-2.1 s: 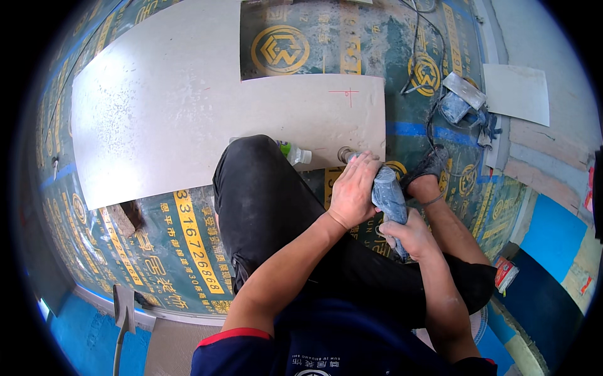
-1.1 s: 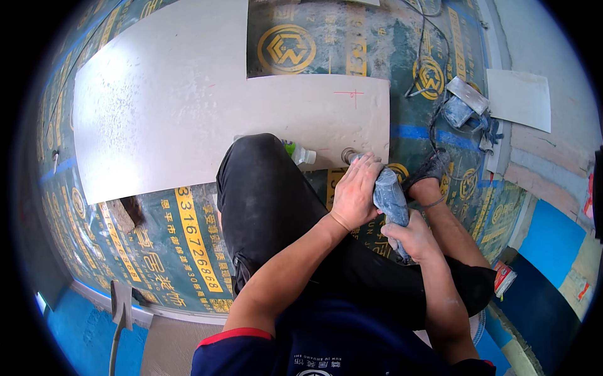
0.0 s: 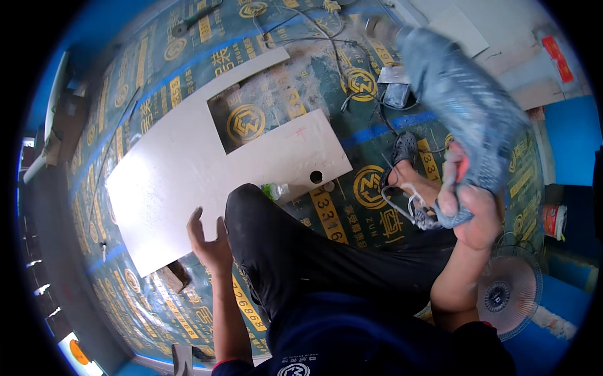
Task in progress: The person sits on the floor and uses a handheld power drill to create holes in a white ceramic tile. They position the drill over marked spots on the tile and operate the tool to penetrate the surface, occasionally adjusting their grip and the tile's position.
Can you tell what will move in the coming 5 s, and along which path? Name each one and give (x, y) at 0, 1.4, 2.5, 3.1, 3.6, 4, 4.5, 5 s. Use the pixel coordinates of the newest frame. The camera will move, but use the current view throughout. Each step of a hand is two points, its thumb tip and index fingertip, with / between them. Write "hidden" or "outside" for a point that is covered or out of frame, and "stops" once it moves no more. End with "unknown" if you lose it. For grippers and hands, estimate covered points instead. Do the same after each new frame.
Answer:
blue-grey power drill: (462, 99) hidden (465, 47) (466, 69) (441, 83) (426, 78) (404, 88) (359, 102)
clear plastic bottle with green label: (269, 192) (269, 192) (272, 180) (265, 183) stops
left hand: (218, 219)/(201, 210) (228, 256)/(220, 247) (265, 209)/(254, 193) (247, 218)/(235, 202) (175, 196)/(164, 188) (217, 228)/(219, 225) (224, 186)/(221, 181) (289, 178)/(278, 166)
right hand: (466, 192)/(446, 146) (565, 237)/(577, 201) (477, 110)/(467, 89) (466, 126)/(452, 98) (446, 126)/(433, 117) (431, 121)/(419, 114) (412, 128)/(403, 125) (377, 128)/(372, 129)

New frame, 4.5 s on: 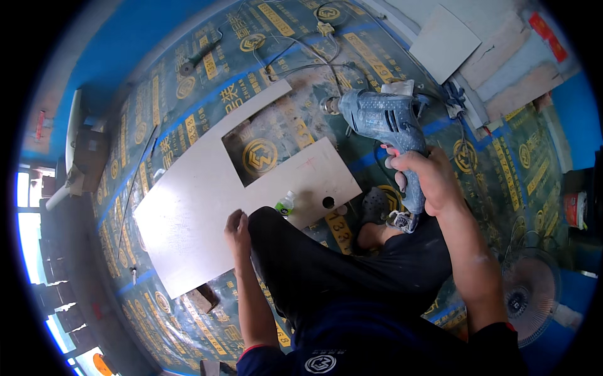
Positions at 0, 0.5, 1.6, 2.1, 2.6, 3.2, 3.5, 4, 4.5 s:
blue-grey power drill: (384, 118) (349, 135) (351, 143) (349, 157) (329, 167) (301, 176) stops
left hand: (243, 216)/(240, 211) (303, 204)/(292, 194) (356, 187)/(321, 162) (360, 168)/(321, 145) (344, 174)/(303, 152) (322, 183)/(282, 164) (317, 179)/(291, 158) (315, 180)/(291, 157) (313, 183)/(289, 160)
right hand: (395, 157)/(388, 154) (367, 159)/(365, 159) (370, 165)/(369, 163) (358, 180)/(357, 176) (336, 189)/(343, 187) (312, 206)/(323, 198) (314, 202)/(320, 195) (307, 199)/(318, 197) (308, 195)/(318, 190)

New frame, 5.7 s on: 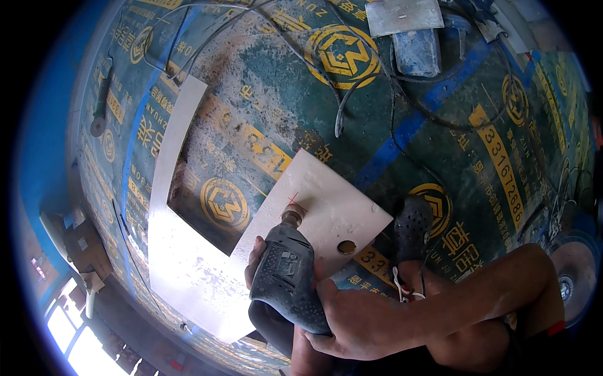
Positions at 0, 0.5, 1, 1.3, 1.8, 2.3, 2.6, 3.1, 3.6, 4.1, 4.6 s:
left hand: (309, 279)/(257, 252) (310, 273)/(257, 252) (317, 272)/(256, 252) (317, 270)/(258, 253) (307, 272)/(258, 252) (300, 274)/(258, 250) (304, 268)/(257, 250) (308, 260)/(254, 252) (317, 257)/(256, 253) (309, 275)/(255, 251) (306, 275)/(257, 250)
right hand: (312, 336)/(324, 300) (310, 338)/(325, 299) (308, 339)/(324, 297) (309, 338)/(324, 294) (307, 341)/(324, 300) (306, 338)/(323, 291) (307, 340)/(323, 290) (305, 337)/(323, 296) (303, 337)/(323, 288) (301, 337)/(322, 281) (304, 337)/(325, 294)

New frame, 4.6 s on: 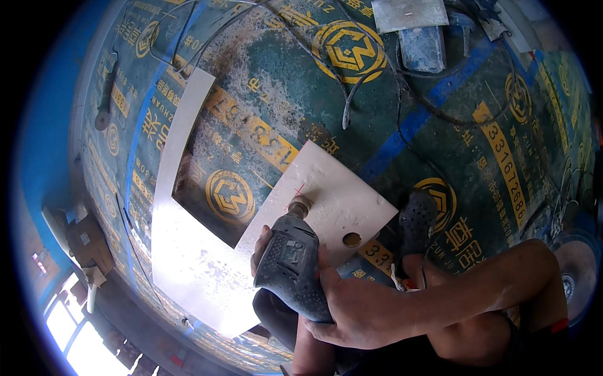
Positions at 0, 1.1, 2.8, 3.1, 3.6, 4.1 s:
blue-grey power drill: (290, 260) (291, 260) (330, 302) (357, 304) hidden hidden
left hand: (313, 265)/(264, 240) (315, 252)/(260, 240) (347, 281)/(262, 279) (242, 303)/(146, 308) (253, 325)/(246, 320) outside
right hand: (311, 329)/(331, 285) (312, 327)/(332, 281) (378, 352)/(367, 306) (437, 352)/(414, 318) unknown

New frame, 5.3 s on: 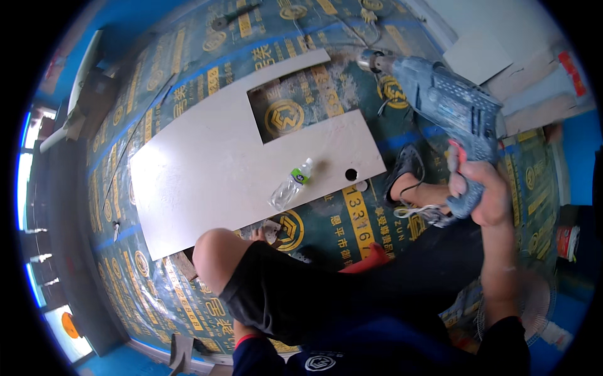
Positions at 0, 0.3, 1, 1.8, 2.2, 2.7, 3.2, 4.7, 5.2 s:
blue-grey power drill: (450, 102) (441, 125) (450, 121) (443, 118) (440, 111) (420, 119) (413, 122) (364, 116) (363, 117)
clear plastic bottle with green label: (292, 184) (292, 184) (293, 185) (293, 187) (298, 182) (310, 170) (309, 168) (273, 196) (273, 196)
small tile offcut: (270, 228) (273, 240) (273, 209) (271, 211) hidden hidden hidden (268, 204) (268, 204)
left hand: (276, 239)/(263, 229) (282, 248)/(266, 239) (288, 217)/(267, 199) (285, 212)/(269, 201) (267, 224)/(253, 210) (278, 201)/(273, 188) (274, 211)/(272, 195) (375, 128)/(340, 105) (374, 129)/(338, 106)
right hand: (470, 166)/(451, 145) (466, 174)/(453, 163) (474, 180)/(459, 167) (470, 174)/(457, 167) (470, 171)/(445, 159) (450, 158)/(436, 150) (441, 151)/(431, 150) (376, 131)/(387, 132) (374, 132)/(385, 133)

